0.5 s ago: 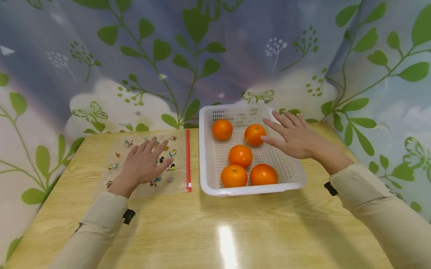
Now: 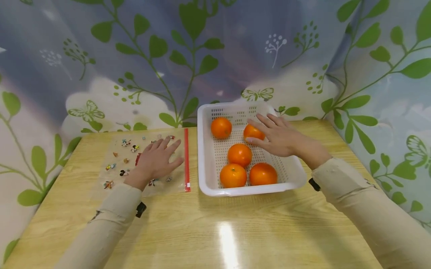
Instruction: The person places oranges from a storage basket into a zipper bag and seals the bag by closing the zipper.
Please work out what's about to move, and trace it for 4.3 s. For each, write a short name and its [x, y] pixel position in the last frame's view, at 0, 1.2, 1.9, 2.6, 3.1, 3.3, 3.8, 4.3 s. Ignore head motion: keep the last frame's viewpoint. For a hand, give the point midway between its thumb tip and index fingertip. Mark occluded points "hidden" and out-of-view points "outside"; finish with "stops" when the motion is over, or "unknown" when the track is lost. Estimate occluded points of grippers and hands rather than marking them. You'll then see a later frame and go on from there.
clear cartoon-print bag with red zipper: [143, 162] [143, 162] [143, 162] [143, 162] [147, 156] [150, 155] [160, 154] [163, 157]
left hand: [183, 149] [189, 160] [189, 162] [181, 152] [176, 141] [176, 138] [182, 130] [183, 129]

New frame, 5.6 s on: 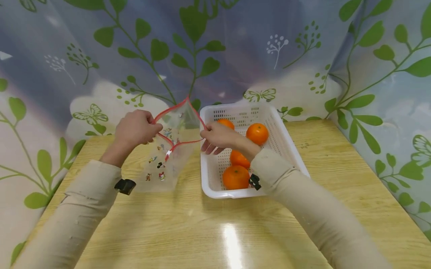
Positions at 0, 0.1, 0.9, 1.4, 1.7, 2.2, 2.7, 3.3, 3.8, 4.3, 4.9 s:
orange: [265, 177] [265, 177] [265, 177] [265, 177] [265, 177] [265, 177] [264, 175] [263, 174] [266, 170] [239, 138] [191, 132]
left hand: [159, 130] [152, 128] [161, 133] [165, 129] [164, 129] [167, 133] [168, 135] [168, 134] [169, 132] stops
right hand: [203, 136] [207, 137] [208, 144] [214, 141] [228, 142] [253, 160] [257, 174] [256, 174] [259, 167] [235, 137] [189, 131]

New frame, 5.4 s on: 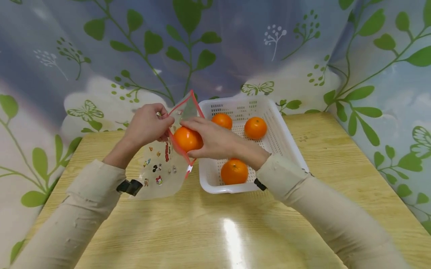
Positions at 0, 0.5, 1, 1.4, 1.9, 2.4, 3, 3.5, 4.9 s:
clear cartoon-print bag with red zipper: [162, 154] [165, 150] [167, 152] [169, 153] [173, 150] stops
orange: [189, 139] [189, 149] [190, 150] [192, 151] [169, 167] [156, 163] stops
right hand: [186, 137] [187, 146] [189, 148] [190, 146] [197, 138] [226, 134] [235, 142] [232, 147] [235, 148]

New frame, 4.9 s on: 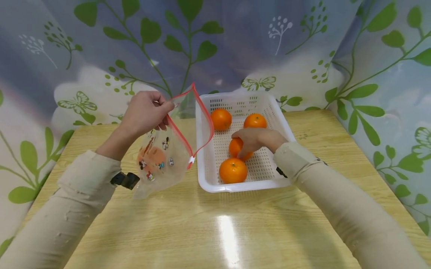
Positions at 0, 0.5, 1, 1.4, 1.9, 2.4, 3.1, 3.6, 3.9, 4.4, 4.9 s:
orange: [152, 160] [151, 161] [151, 160] [151, 160] [150, 160] [152, 161] [155, 167] [151, 171] stops
orange: [240, 148] [241, 148] [233, 124] [222, 113] [196, 120] [193, 126] [190, 126] [175, 154] stops
right hand: [234, 146] [233, 146] [230, 126] [219, 113] [194, 119] [190, 125] [187, 124] [206, 122] [225, 117] [247, 116] [248, 121]

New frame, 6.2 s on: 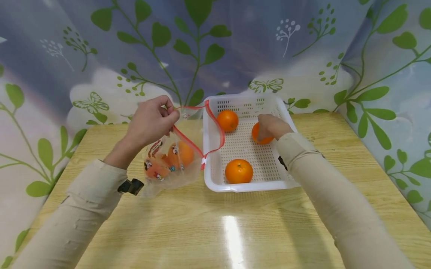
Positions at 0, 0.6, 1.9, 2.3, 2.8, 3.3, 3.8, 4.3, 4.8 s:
orange: [263, 133] [253, 120] [200, 127] [195, 124] stops
left hand: [176, 116] [176, 112] [174, 107] [176, 108] [175, 107] [179, 107] stops
right hand: [258, 131] [249, 120] [200, 129] [196, 127] stops

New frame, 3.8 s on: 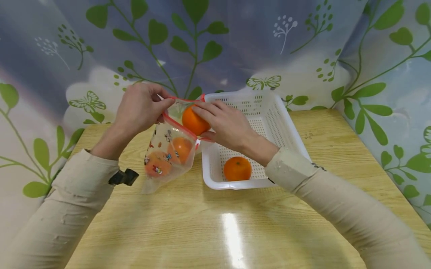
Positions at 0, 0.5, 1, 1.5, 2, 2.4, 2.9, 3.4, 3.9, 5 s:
orange: [197, 119] [197, 119] [194, 120] [194, 120] [193, 121] [177, 137] [160, 144] stops
right hand: [197, 124] [198, 122] [195, 123] [195, 122] [195, 121] [198, 121] [216, 122] [233, 151] [232, 169] [235, 173]

